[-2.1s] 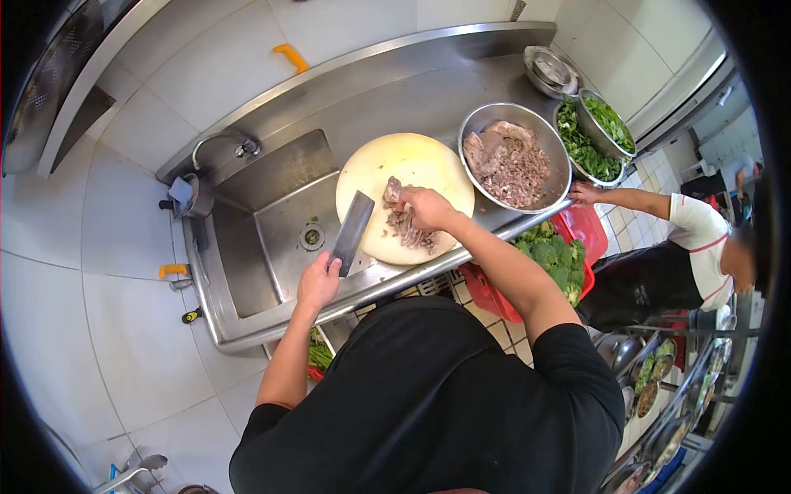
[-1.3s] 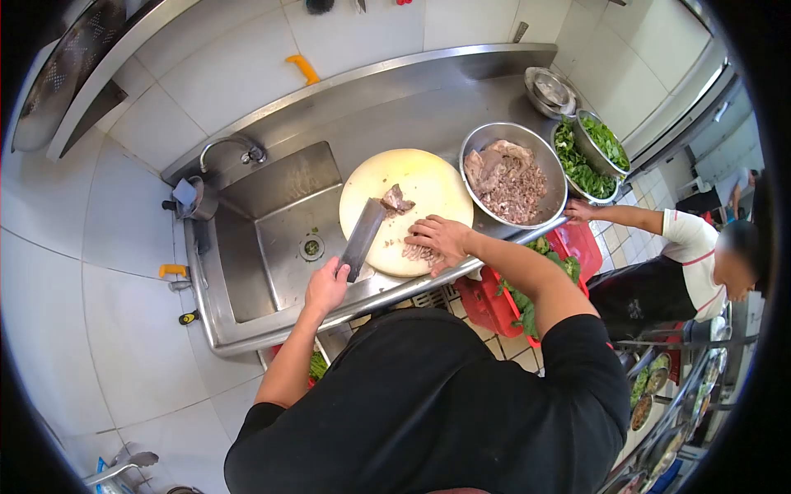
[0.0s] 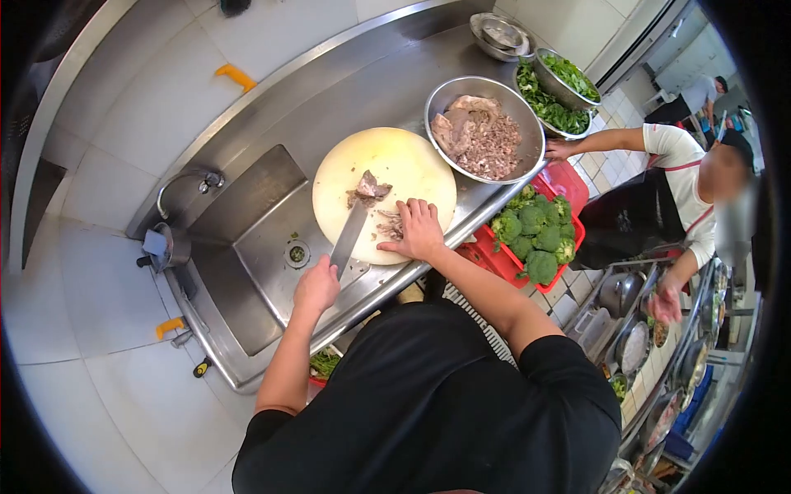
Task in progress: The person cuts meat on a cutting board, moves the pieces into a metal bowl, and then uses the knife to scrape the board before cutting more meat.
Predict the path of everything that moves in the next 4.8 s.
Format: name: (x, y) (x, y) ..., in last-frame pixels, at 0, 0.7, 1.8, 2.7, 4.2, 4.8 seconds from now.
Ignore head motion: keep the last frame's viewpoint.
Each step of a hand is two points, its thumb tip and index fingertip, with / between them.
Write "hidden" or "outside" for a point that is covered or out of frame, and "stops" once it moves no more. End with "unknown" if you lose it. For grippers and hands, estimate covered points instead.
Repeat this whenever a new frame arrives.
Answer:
steel cleaver with wooden handle: (349, 238) (370, 226) (527, 319) (524, 283) (400, 230) (367, 221)
small pile of cut meat pieces: (393, 225) (417, 228) (417, 228) (417, 228) (417, 228) (398, 226)
left hand: (334, 268)/(327, 266) (357, 260)/(350, 260) (508, 316)/(501, 316) (503, 289)/(498, 289) (383, 259)/(383, 259) (351, 252)/(346, 250)
right hand: (382, 244)/(403, 204) (449, 221)/(458, 195) (539, 372)/(538, 370) (548, 337)/(547, 336) (499, 267)/(502, 260) (408, 249)/(410, 228)

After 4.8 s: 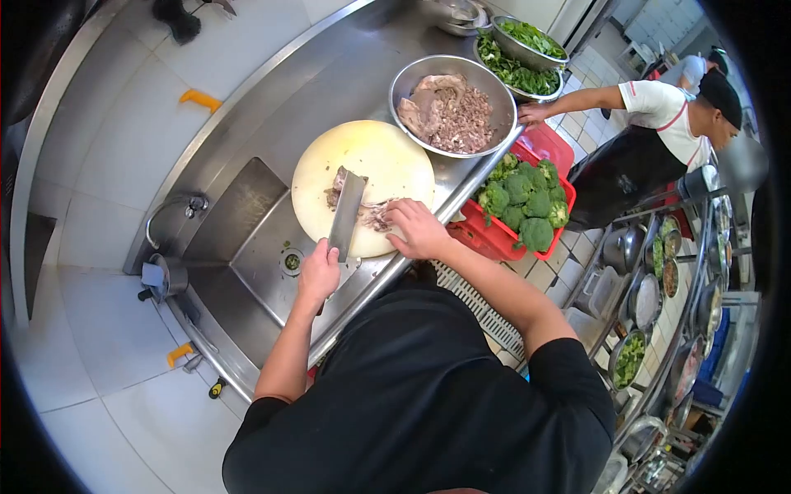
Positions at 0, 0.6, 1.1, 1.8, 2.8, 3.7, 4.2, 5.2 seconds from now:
steel cleaver with wooden handle: (346, 216) (347, 211) (356, 220) (362, 221) (368, 226) (377, 207) (382, 211) (386, 202)
left hand: (335, 249)/(330, 248) (342, 247)/(336, 245) (351, 255)/(344, 255) (359, 261)/(351, 261) (364, 263)/(354, 262) (373, 243)/(364, 242) (382, 249)/(371, 248) (381, 237)/(372, 235)
right hand: (392, 237)/(390, 215) (379, 238)/(383, 206) (376, 234)/(379, 209) (375, 226)/(373, 215) (383, 221)/(383, 214) (391, 217)/(388, 211) (394, 217)/(392, 213) (408, 214)/(405, 211)

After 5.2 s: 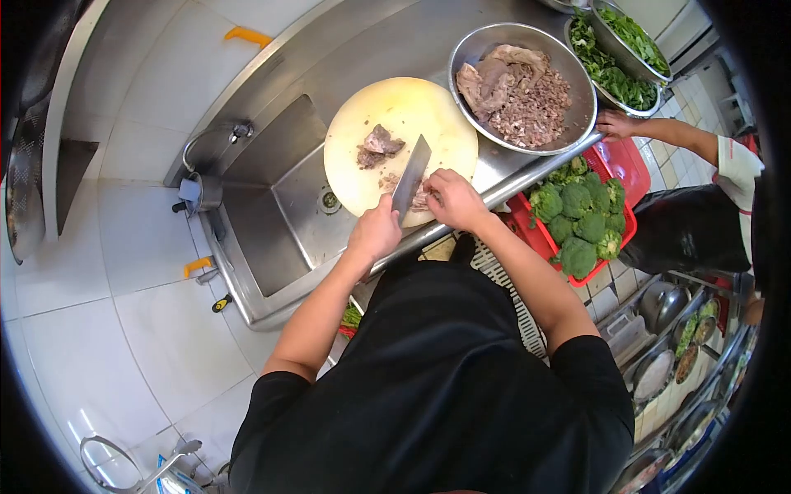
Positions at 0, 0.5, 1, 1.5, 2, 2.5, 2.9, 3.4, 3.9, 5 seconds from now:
steel cleaver with wooden handle: (412, 178) (419, 183) (409, 202) (398, 189) (399, 190) (402, 203) (406, 188) (407, 180) (404, 198) (418, 208)
small pile of cut meat pieces: (415, 194) (405, 189) (400, 190) (402, 188) (397, 184) (399, 183) (397, 182) (400, 185) stops
left hand: (395, 213)/(387, 208) (409, 223)/(398, 216) (394, 242)/(385, 236) (377, 224)/(371, 219) (378, 225)/(371, 220) (383, 244)/(377, 238) (390, 231)/(382, 225) (387, 218)/(379, 212) (384, 237)/(377, 229) (399, 245)/(390, 239)
right hand: (431, 198)/(430, 192) (429, 200)/(430, 193) (423, 210)/(426, 192) (413, 204)/(423, 189) (417, 203)/(418, 197) (416, 203)/(417, 196) (417, 204)/(418, 198) (426, 197)/(428, 189) (424, 198)/(425, 194) (441, 205)/(440, 199)

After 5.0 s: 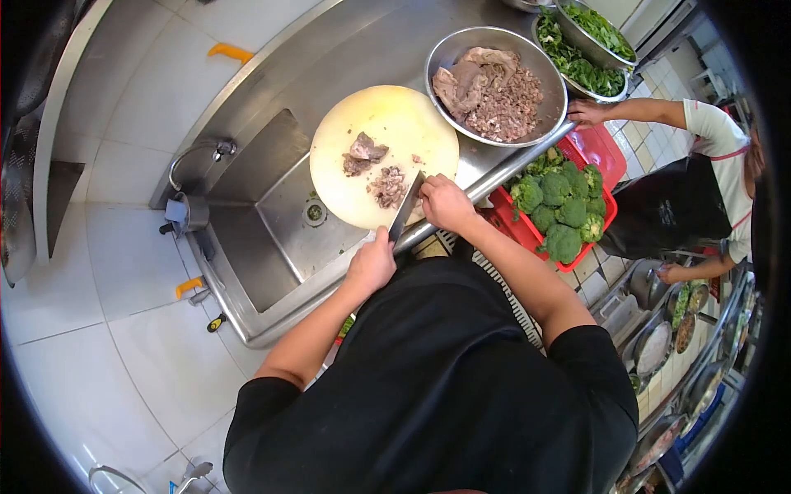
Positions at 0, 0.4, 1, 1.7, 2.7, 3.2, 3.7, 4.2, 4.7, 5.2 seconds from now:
steel cleaver with wooden handle: (407, 207) (408, 209) (413, 210) (419, 191) (401, 164) (364, 165) (329, 219) (382, 201) (471, 114) (441, 114)
small pile of cut meat pieces: (389, 188) (391, 188) (395, 189) (395, 189) (395, 189) (395, 189) (388, 189) (385, 182) (471, 96) (494, 103)
left hand: (391, 245)/(382, 240) (393, 245)/(384, 239) (397, 247)/(388, 241) (403, 225)/(396, 219) (366, 182)/(372, 170) (340, 187)/(342, 193) (325, 243)/(330, 245) (392, 225)/(394, 227) (471, 157)/(470, 146) (432, 151)/(430, 152)
right hand: (428, 203)/(426, 197) (436, 201)/(430, 192) (434, 203)/(433, 197) (439, 216)/(428, 200) (501, 362)/(505, 359) (497, 288)/(511, 285) (376, 202)/(405, 159) (370, 186)/(385, 157) (460, 90)/(476, 72) (533, 82)/(537, 76)

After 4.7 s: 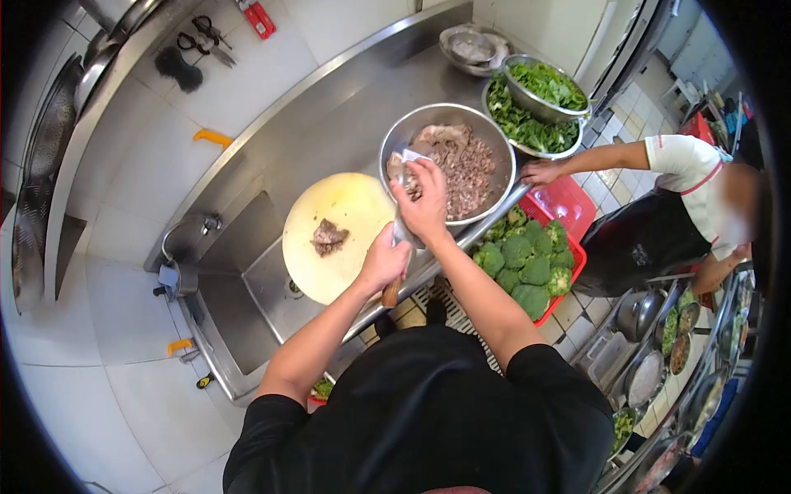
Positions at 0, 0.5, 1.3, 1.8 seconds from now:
steel cleaver with wooden handle: (409, 204) (382, 207) (291, 291) (285, 254)
chunk of cooked meat: (329, 233) (329, 233) (334, 237) (348, 227)
small pile of cut meat pieces: (413, 184) (442, 182) stops
left hand: (410, 244)/(410, 233) (374, 242)/(375, 241) (297, 314)/(297, 314) (282, 282)/(278, 277)
right hand: (396, 184)/(411, 165) (474, 159)/(478, 152) (326, 236)/(325, 227) (325, 259)/(320, 245)

